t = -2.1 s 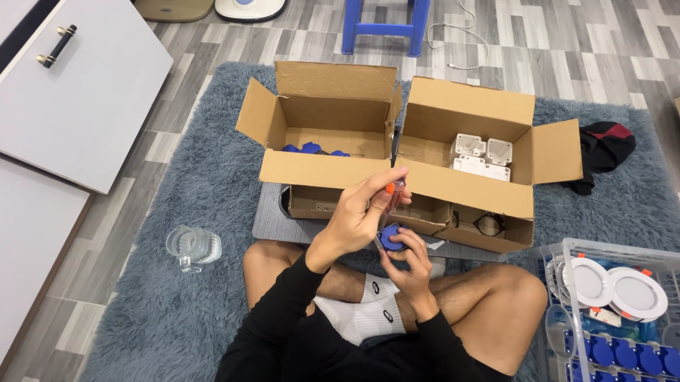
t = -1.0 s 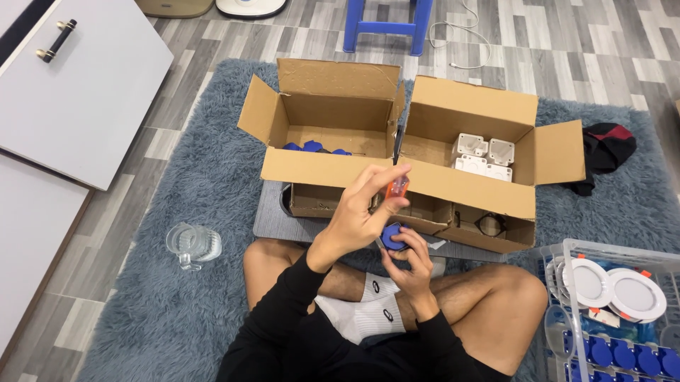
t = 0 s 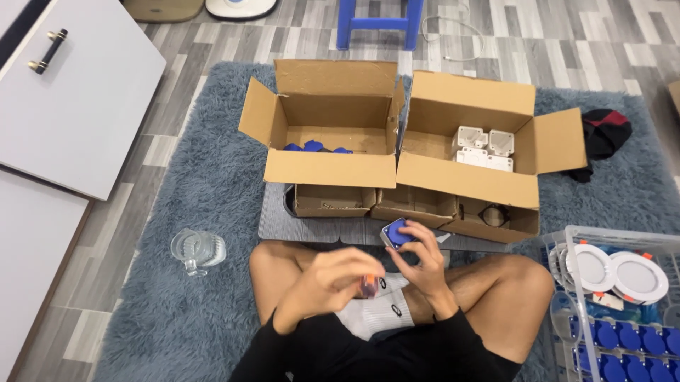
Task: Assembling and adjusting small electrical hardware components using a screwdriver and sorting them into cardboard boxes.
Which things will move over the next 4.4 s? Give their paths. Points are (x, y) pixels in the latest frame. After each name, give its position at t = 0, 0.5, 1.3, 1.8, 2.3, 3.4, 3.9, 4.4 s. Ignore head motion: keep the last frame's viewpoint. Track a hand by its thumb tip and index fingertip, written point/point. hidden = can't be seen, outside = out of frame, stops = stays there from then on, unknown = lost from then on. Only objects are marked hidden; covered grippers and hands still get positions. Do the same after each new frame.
orange-handled screwdriver: (368, 284) (379, 293) (384, 269) stops
assembled blue and white socket: (398, 233) (404, 238) (401, 304) (400, 297) (401, 296) (401, 296) (397, 299) (402, 301)
left hand: (366, 286)/(380, 275) (369, 294)/(388, 295) (391, 296)/(400, 282) (401, 316)/(399, 278) (397, 317)/(398, 280) (398, 318)/(399, 293) (391, 299)/(398, 286) (398, 327)/(399, 285)
right hand: (390, 251)/(400, 254) (396, 253)/(422, 228) (401, 328)/(407, 286) (405, 313)/(405, 286) (412, 307)/(409, 277) (414, 298)/(405, 282) (402, 321)/(402, 285) (405, 304)/(402, 284)

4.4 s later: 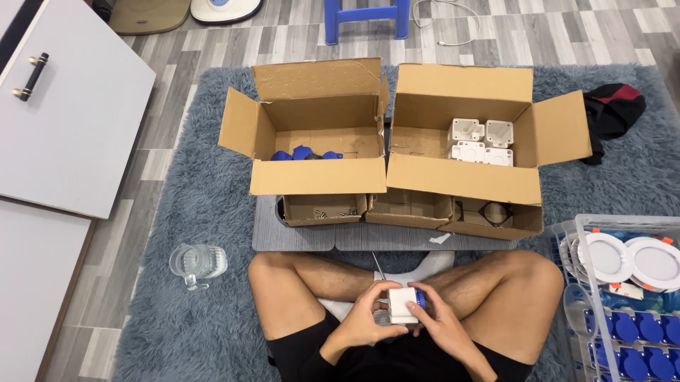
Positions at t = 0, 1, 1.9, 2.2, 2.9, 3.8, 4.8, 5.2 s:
orange-handled screwdriver: (382, 277) (382, 277) (382, 277) (382, 277) (382, 277) (389, 296) (391, 298) (388, 304)
assembled blue and white socket: (406, 305) (404, 306) (403, 304) (404, 300) (406, 302) outside outside hidden
left hand: (402, 332)/(401, 288) (404, 330)/(402, 290) (403, 330)/(399, 287) (400, 320)/(396, 283) (404, 323)/(403, 293) (383, 282)/(382, 265) (387, 285)/(387, 273) (388, 267)/(400, 245)
right hand: (409, 307)/(406, 285) (410, 310)/(406, 289) (419, 301)/(409, 290) (410, 314)/(407, 281) (416, 300)/(405, 288) outside (610, 376)/(620, 368) (593, 317)/(613, 303)

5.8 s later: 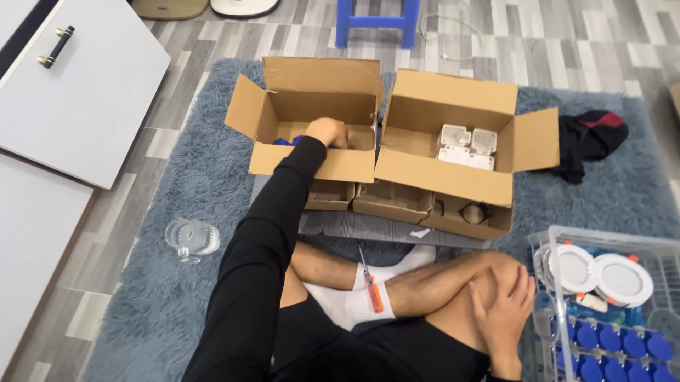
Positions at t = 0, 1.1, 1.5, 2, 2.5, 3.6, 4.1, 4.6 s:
blue socket cap with black core: hidden (285, 197) (335, 271) (355, 268) (371, 240) (374, 226) stops
black rubber gasket: (474, 213) hidden hidden hidden hidden (401, 253) (371, 246) (372, 228)
left hand: (340, 151)/(337, 144) (264, 183)/(293, 178) (326, 279)/(335, 257) (358, 286)/(359, 257) (374, 252)/(370, 230) (387, 263)/(387, 249) (362, 243)/(369, 245) (363, 229)/(367, 230)
right hand: (471, 287)/(496, 268) (463, 211)/(459, 214) (457, 209)/(461, 217) (453, 210)/(457, 207) (456, 234)/(467, 226) (414, 255)/(420, 247) (376, 260)/(383, 246) (381, 232)/(381, 231)

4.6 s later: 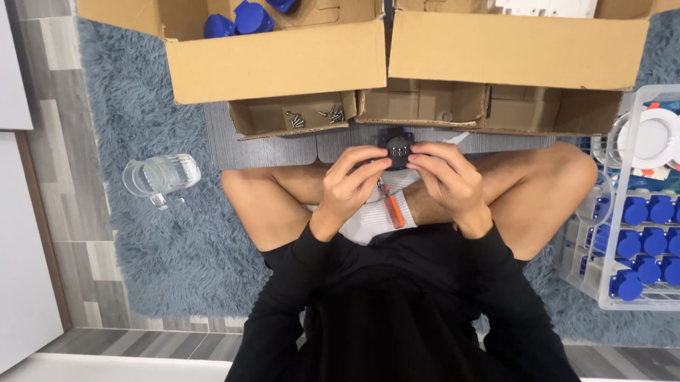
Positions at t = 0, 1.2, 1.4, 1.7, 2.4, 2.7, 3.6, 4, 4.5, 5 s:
blue socket cap with black core: (396, 149) (400, 150) (400, 153) (400, 154) (399, 151) (400, 151) (394, 199) (391, 212) (371, 205) (358, 184)
black rubber gasket: (396, 152) (400, 152) (400, 155) (400, 156) (399, 154) (400, 153) (394, 202) (391, 213) (371, 206) (358, 186)
left hand: (384, 160)/(391, 161) (383, 161)/(392, 161) (386, 166)/(389, 168) (399, 174)/(388, 152) (404, 167)/(381, 132) (404, 168)/(382, 133) (396, 212)/(388, 187) (399, 234)/(377, 199) (355, 202)/(359, 202) (340, 183)/(342, 186)
right hand: (411, 159)/(411, 157) (414, 159)/(412, 158) (414, 162)/(411, 164) (414, 166)/(411, 164) (417, 165)/(410, 167) (417, 166)/(409, 168) (411, 194)/(408, 191) (408, 210)/(403, 201) (414, 197)/(404, 182) outside

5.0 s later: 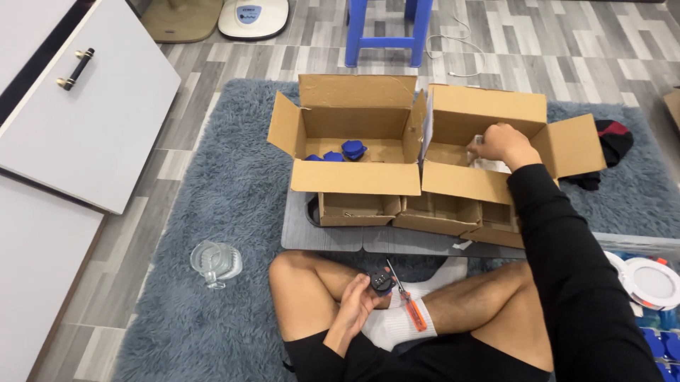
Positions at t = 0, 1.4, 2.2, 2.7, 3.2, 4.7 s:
blue socket cap with black core: (381, 281) (393, 293) (427, 301) (425, 302) (425, 303) (390, 315)
black rubber gasket: (381, 282) (398, 293) hidden hidden hidden hidden
white square socket housing: (480, 146) (448, 282) (433, 304) (431, 305) (431, 306) (397, 305)
left hand: (367, 279)/(369, 281) (398, 315)/(385, 276) (436, 322)/(431, 285) (434, 329)/(428, 289) (436, 328)/(427, 289) (405, 320)/(399, 286)
right hand: (473, 149)/(493, 150) (456, 307)/(465, 274) (423, 320)/(431, 282) (423, 324)/(426, 285) (423, 325)/(426, 285) (421, 222)/(426, 219)

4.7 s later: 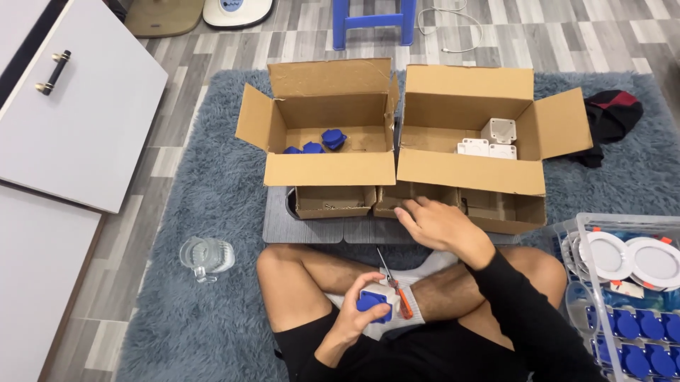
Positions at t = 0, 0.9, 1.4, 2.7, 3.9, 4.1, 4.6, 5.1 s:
blue socket cap with black core: (373, 307) (375, 309) (374, 309) (366, 297) (388, 319) (385, 309) (393, 308) (390, 290)
white square socket housing: (381, 296) (383, 300) (381, 301) (374, 290) (386, 302) (384, 294) (392, 290) (393, 278)
left hand: (388, 311)/(383, 277) (390, 316)/(385, 286) (388, 314)/(384, 288) (378, 297)/(376, 276) (409, 326)/(390, 291) (404, 318)/(388, 283) (410, 316)/(397, 280) (408, 298)/(396, 269)
right hand: (401, 212)/(409, 209) (394, 188)/(404, 197) (394, 189)/(398, 192) (396, 301)/(390, 290) (401, 292)/(391, 303) (412, 292)/(398, 299) (410, 291)/(401, 303) (418, 282)/(400, 304)

